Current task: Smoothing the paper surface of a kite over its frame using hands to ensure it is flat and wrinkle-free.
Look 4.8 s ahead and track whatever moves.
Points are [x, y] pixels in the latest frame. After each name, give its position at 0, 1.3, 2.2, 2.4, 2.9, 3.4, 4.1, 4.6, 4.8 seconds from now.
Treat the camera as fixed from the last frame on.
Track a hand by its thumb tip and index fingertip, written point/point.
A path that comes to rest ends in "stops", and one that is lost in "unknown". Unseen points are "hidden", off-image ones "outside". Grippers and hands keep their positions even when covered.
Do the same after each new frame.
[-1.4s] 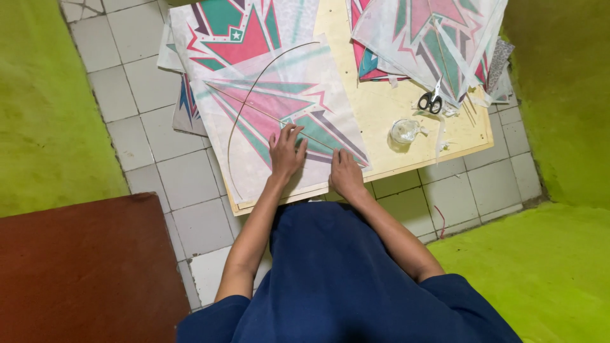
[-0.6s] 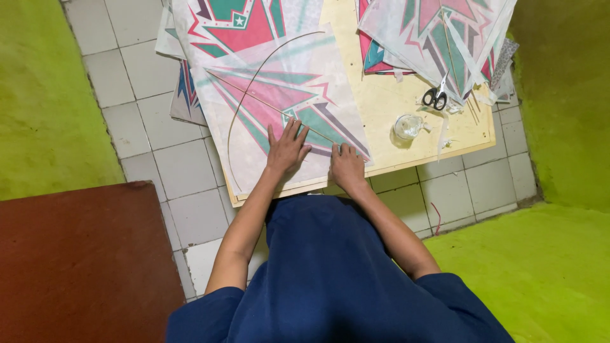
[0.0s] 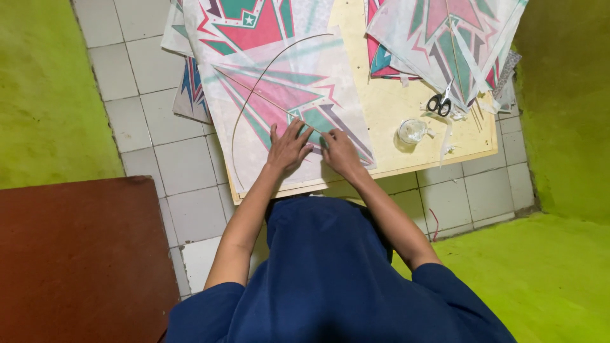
left hand: [314, 145]/[313, 128] [251, 97]/[237, 84] [242, 87]/[235, 85] [254, 90]/[235, 83] [257, 82]/[234, 81] [251, 84]/[236, 84] [252, 83]/[235, 83] [255, 143]/[237, 140] [266, 178]/[250, 176]
right hand: [324, 148]/[322, 135] [312, 152]/[318, 137] [316, 146]/[317, 138] [316, 147]/[317, 136] [313, 137]/[316, 137] [317, 151]/[316, 139] [323, 150]/[316, 136] [322, 140]/[317, 132] [323, 128]/[321, 124]

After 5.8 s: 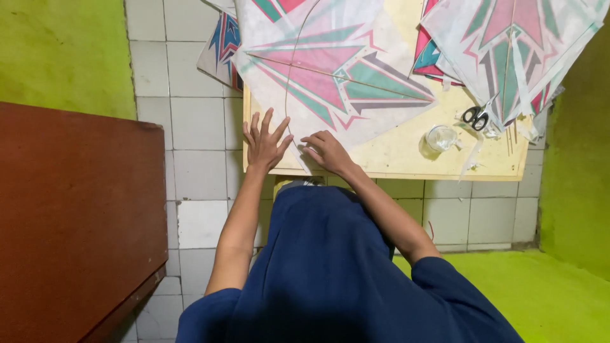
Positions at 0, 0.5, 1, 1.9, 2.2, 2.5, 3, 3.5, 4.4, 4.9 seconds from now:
left hand: [293, 135]/[289, 118] [295, 135]/[289, 117] [297, 139]/[288, 118] [297, 140]/[289, 130] [296, 140]/[288, 129] [300, 140]/[295, 136] [296, 148]/[296, 137] [291, 150]/[298, 137] [288, 152]/[293, 143] [290, 148]/[293, 141]
right hand: [306, 146]/[302, 137] [299, 149]/[301, 141] [298, 152]/[305, 144] [307, 159]/[314, 154] [306, 159]/[314, 153] [305, 159]/[313, 151] [306, 156]/[315, 147] [310, 160]/[319, 158] [308, 158]/[324, 155] [306, 158]/[325, 156]

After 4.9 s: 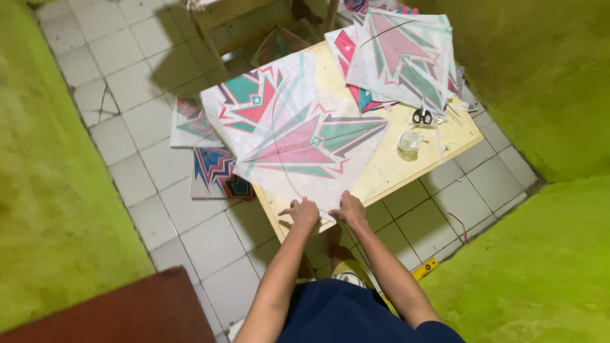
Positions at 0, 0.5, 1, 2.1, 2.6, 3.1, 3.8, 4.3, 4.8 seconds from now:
left hand: [313, 213]/[311, 208] [318, 228]/[310, 204] [316, 209]/[309, 203] [322, 207]/[309, 205] [322, 205]/[310, 200] [329, 220]/[314, 202] [327, 234]/[321, 207] stops
right hand: [327, 216]/[340, 206] [328, 215]/[333, 190] [327, 216]/[330, 193] [324, 213]/[330, 200] [322, 214]/[329, 191] [322, 212]/[328, 188] [322, 212]/[330, 187] [323, 211]/[331, 188] [324, 212]/[324, 210]

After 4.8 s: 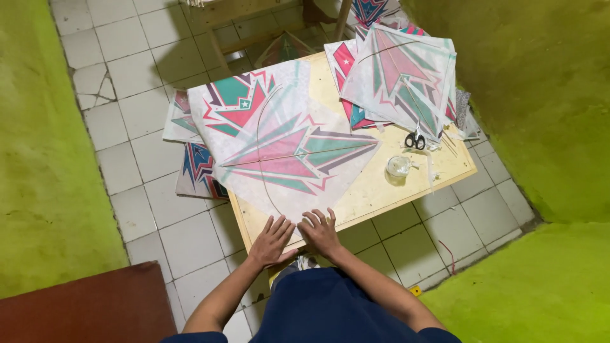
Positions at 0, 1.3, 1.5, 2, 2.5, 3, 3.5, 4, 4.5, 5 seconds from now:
left hand: [300, 250]/[296, 225] [296, 253]/[295, 223] [295, 253]/[296, 224] [303, 247]/[295, 226] [295, 234]/[296, 228] [295, 232]/[295, 229] [298, 224]/[295, 226] [301, 223]/[296, 224] [296, 222]/[290, 218] [294, 223]/[286, 221]
right hand: [300, 228]/[299, 226] [295, 244]/[296, 227] [298, 245]/[299, 228] [301, 243]/[301, 230] [302, 247]/[302, 231] [305, 250]/[304, 233] [305, 235]/[303, 232] [304, 230]/[308, 217] [304, 232]/[309, 202] [303, 231]/[311, 203]

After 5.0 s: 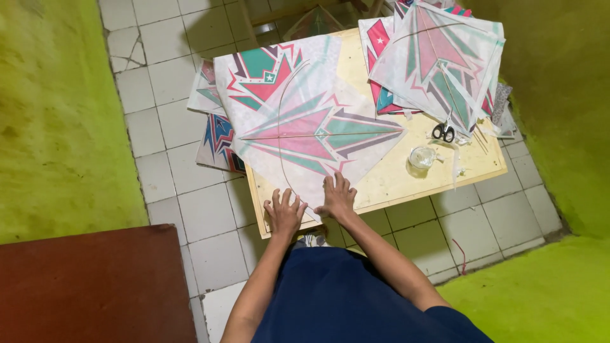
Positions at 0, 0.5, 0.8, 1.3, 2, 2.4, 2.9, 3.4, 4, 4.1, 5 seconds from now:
left hand: [306, 204]/[299, 200] [308, 206]/[298, 200] [307, 205]/[298, 199] [313, 202]/[299, 200] [304, 199]/[298, 200] [306, 197]/[288, 186] [307, 197]/[290, 179] [307, 197]/[289, 181] [308, 197]/[295, 185] [308, 197]/[295, 187] [313, 202]/[294, 191]
right hand: [315, 212]/[325, 186] [315, 212]/[324, 189] [316, 211]/[325, 191] [317, 213]/[322, 202] [313, 221]/[312, 213] [311, 222]/[313, 210] [314, 224]/[314, 210] [315, 214]/[314, 204] [312, 211]/[316, 180] [313, 212]/[315, 180] [313, 211]/[321, 182]

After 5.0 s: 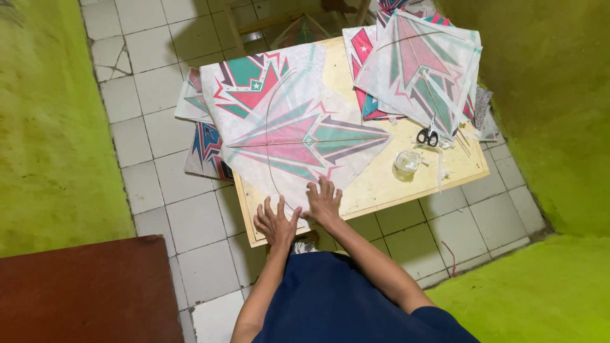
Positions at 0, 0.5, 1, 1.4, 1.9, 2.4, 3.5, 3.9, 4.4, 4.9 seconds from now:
translucent pink and green paper kite with bamboo frame: [304, 141] [304, 141] [304, 141] [306, 144] [306, 154] [307, 153] [320, 171] stops
left hand: [301, 208]/[282, 198] [301, 207]/[282, 196] [302, 208]/[282, 197] [306, 214]/[287, 202] [313, 225]/[295, 212] [307, 235]/[297, 212] [288, 178]/[277, 166] [292, 179]/[277, 165] [284, 169]/[276, 162] [271, 139]/[271, 136]
right hand: [302, 216]/[309, 187] [309, 219]/[316, 191] [311, 219]/[316, 194] [315, 223]/[314, 194] [324, 220]/[331, 195] [328, 236]/[315, 223] [367, 247]/[350, 235] [313, 174]/[303, 161] [289, 144]/[265, 127] [281, 138]/[266, 127]

